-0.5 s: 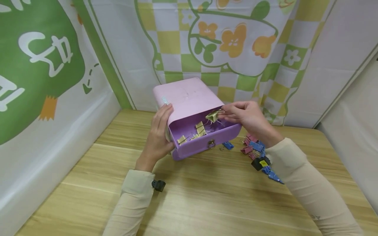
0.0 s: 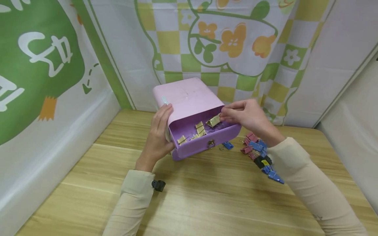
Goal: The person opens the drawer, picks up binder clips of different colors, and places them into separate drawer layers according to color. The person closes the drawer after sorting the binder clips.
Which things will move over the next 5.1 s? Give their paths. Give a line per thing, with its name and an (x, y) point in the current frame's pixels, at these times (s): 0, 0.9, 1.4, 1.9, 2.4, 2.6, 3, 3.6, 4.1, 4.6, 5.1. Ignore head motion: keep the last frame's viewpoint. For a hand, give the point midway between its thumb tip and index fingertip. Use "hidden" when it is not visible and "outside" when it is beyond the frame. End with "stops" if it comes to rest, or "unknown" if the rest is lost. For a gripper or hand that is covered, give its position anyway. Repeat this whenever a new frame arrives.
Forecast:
purple top drawer: (206, 137) (206, 137) (206, 137) (206, 137) (204, 131) (202, 128) (199, 124) (198, 120) stops
right hand: (216, 111) (224, 135) (212, 157) (204, 148) (202, 139) (200, 136) (195, 130) (192, 128) (194, 138) (198, 140) (193, 143)

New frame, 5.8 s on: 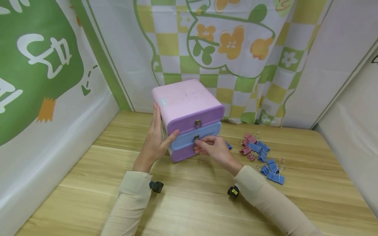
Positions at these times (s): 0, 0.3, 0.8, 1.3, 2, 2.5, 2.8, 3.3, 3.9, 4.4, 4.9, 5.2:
light blue drawer: (196, 136) (196, 136) (196, 137) (198, 140) (200, 145) stops
right hand: (190, 142) (189, 141) (192, 141) (195, 146) (199, 155) (201, 160) (201, 161) (215, 155) (229, 140) (222, 146) stops

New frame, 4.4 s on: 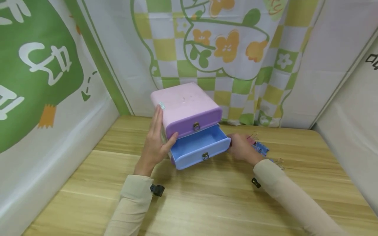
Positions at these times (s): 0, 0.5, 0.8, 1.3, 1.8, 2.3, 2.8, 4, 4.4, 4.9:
blue binder clip: hidden hidden hidden hidden (227, 130) (223, 129) (212, 137) (209, 145) stops
right hand: (221, 147) (220, 146) (219, 146) (219, 146) (223, 130) (221, 128) (211, 131) (218, 127) (237, 132) (249, 137)

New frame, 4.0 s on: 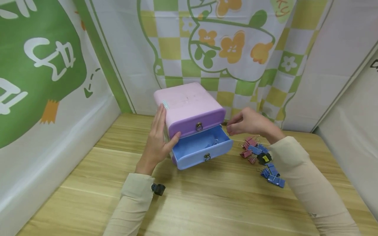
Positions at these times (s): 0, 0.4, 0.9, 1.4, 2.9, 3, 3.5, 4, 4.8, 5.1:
blue binder clip: (255, 150) (255, 150) (255, 150) (255, 150) (240, 163) (240, 159) (243, 147) (241, 132) (211, 133) (199, 140)
blue binder clip: (263, 149) (263, 149) (263, 149) (263, 149) (251, 172) stops
blue binder clip: hidden (263, 159) (263, 159) (263, 159) (243, 179) stops
pink binder clip: (246, 154) (246, 154) (246, 154) (246, 154) (231, 165) stops
small pink binder clip: (252, 160) (252, 160) (252, 160) (252, 160) (230, 172) stops
right hand: (221, 128) (239, 133) (252, 138) (251, 144) (239, 160) (239, 159) (240, 145) (239, 132) (211, 133) (200, 139)

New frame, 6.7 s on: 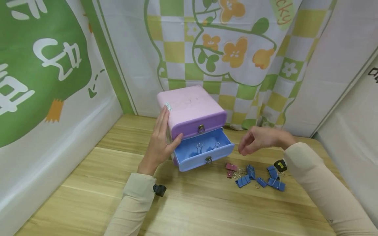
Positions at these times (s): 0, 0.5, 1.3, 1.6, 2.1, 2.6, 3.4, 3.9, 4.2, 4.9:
blue binder clip: (251, 172) (251, 172) (252, 171) (250, 168) (248, 150) (237, 134) (212, 139) (211, 143) stops
right hand: (235, 152) (239, 165) (241, 162) (242, 159) (242, 142) (233, 127) (216, 130) (222, 130) (228, 135) (237, 159)

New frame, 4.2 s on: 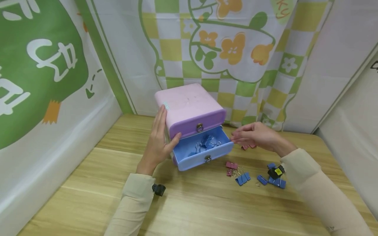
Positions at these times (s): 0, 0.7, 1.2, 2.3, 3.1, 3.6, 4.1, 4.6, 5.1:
blue binder clip: (243, 178) (243, 178) (243, 182) (238, 177) (227, 149) (205, 141) (185, 154) stops
right hand: (228, 134) (236, 158) (234, 175) (236, 170) (225, 144) (205, 136) (192, 138) (215, 132) (236, 142)

